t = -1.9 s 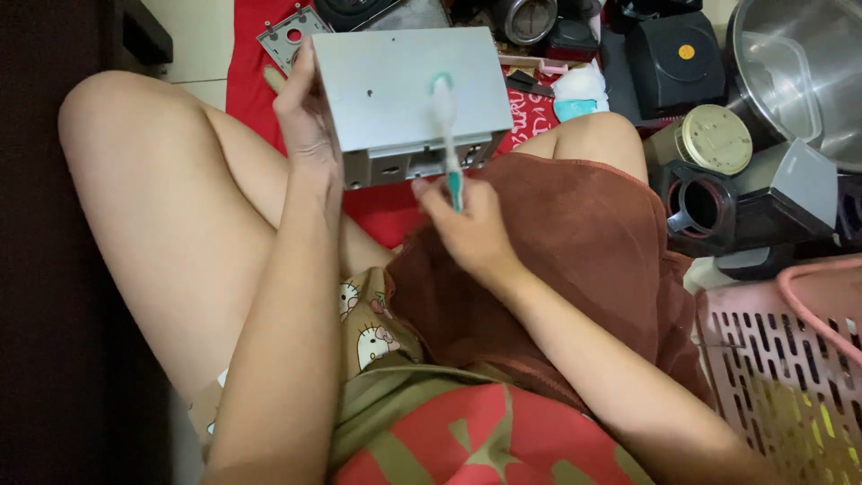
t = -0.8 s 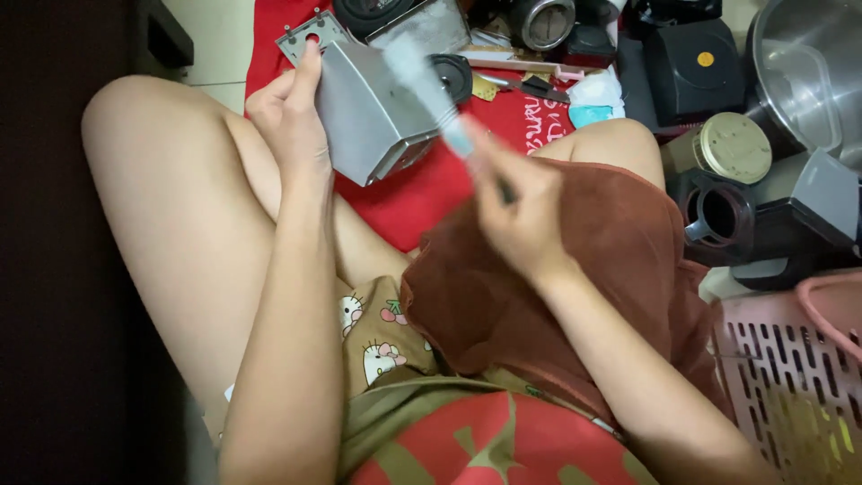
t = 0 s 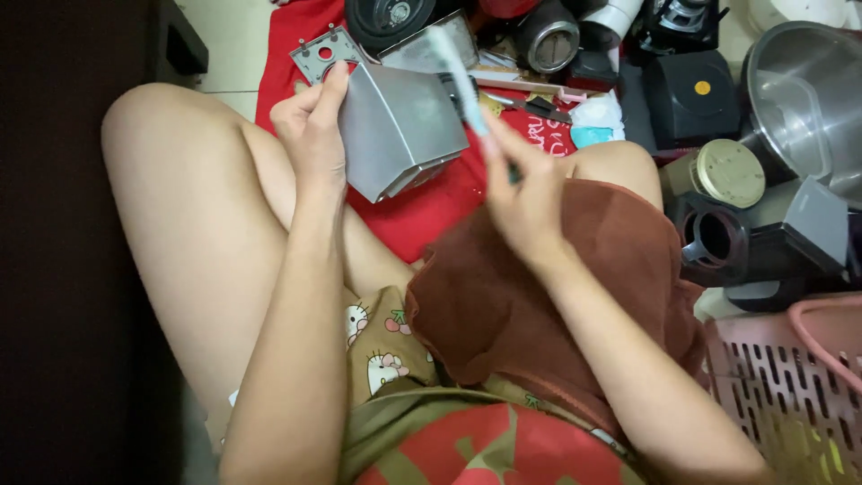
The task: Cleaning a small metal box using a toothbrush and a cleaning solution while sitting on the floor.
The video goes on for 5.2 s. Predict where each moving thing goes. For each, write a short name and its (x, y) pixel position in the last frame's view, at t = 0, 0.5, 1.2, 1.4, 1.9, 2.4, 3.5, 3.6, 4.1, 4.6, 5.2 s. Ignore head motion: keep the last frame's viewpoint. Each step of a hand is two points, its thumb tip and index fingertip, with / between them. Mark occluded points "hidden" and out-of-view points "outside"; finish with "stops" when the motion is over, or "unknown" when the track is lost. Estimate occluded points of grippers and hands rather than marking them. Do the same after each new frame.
silver metal box: (400, 131) (392, 124) (439, 94) (546, 37) (642, 64) (643, 63) (442, 111) (421, 123) (396, 140) (390, 140) (389, 140)
white and teal toothbrush: (471, 108) (492, 163) (609, 125) (807, 127) (736, 171) outside (513, 115) (522, 154) (445, 142) stops
left hand: (336, 69)/(345, 121) (325, 66)/(343, 113) (379, 17)/(379, 69) outside/(487, 13) outside/(615, 39) outside/(614, 40) (378, 27)/(377, 100) (352, 46)/(359, 113) (324, 76)/(333, 135) (321, 81)/(337, 135) (321, 87)/(345, 125)
right hand: (489, 147)/(485, 106) (508, 194)/(502, 170) (612, 157)/(614, 140) (801, 157)/(811, 145) (733, 192)/(742, 181) (858, 161)/outside (537, 157)/(524, 129) (531, 171)/(526, 159) (471, 186)/(465, 156) (466, 172)/(459, 141) (472, 176)/(459, 143)

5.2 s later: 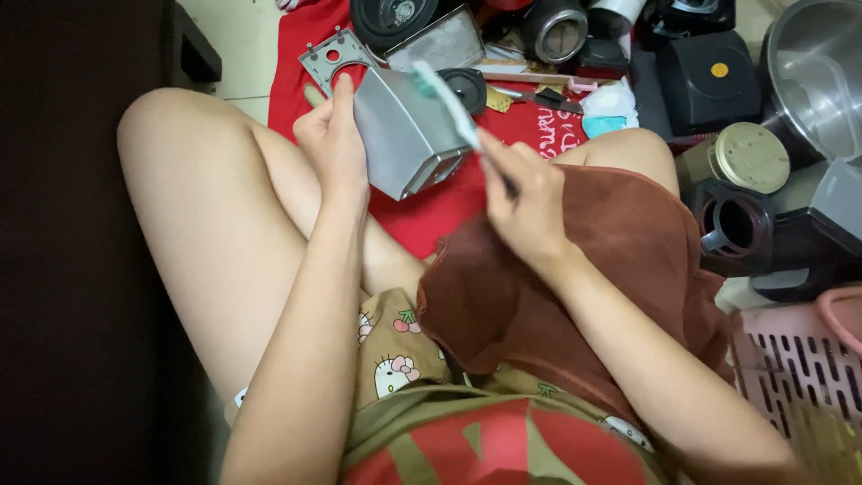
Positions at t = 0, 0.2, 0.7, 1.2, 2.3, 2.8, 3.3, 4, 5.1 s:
silver metal box: (408, 132) (407, 129) (402, 120) (402, 125) (403, 122) (401, 125) (398, 115) (418, 138) (408, 125)
white and teal toothbrush: (465, 125) (485, 141) (461, 141) (492, 149) (479, 157) (494, 164) (477, 163) (471, 153) (532, 117)
left hand: (341, 83)/(365, 119) (338, 83)/(361, 120) (329, 79)/(352, 123) (333, 83)/(354, 124) (330, 81)/(352, 118) (328, 79)/(352, 127) (324, 82)/(353, 130) (365, 79)/(372, 138) (346, 80)/(351, 131)
right hand: (490, 163)/(477, 131) (503, 175)/(497, 146) (489, 186)/(478, 154) (513, 185)/(502, 160) (505, 194)/(493, 171) (512, 193)/(504, 171) (506, 205)/(496, 175) (497, 187)/(484, 164) (546, 143)/(542, 130)

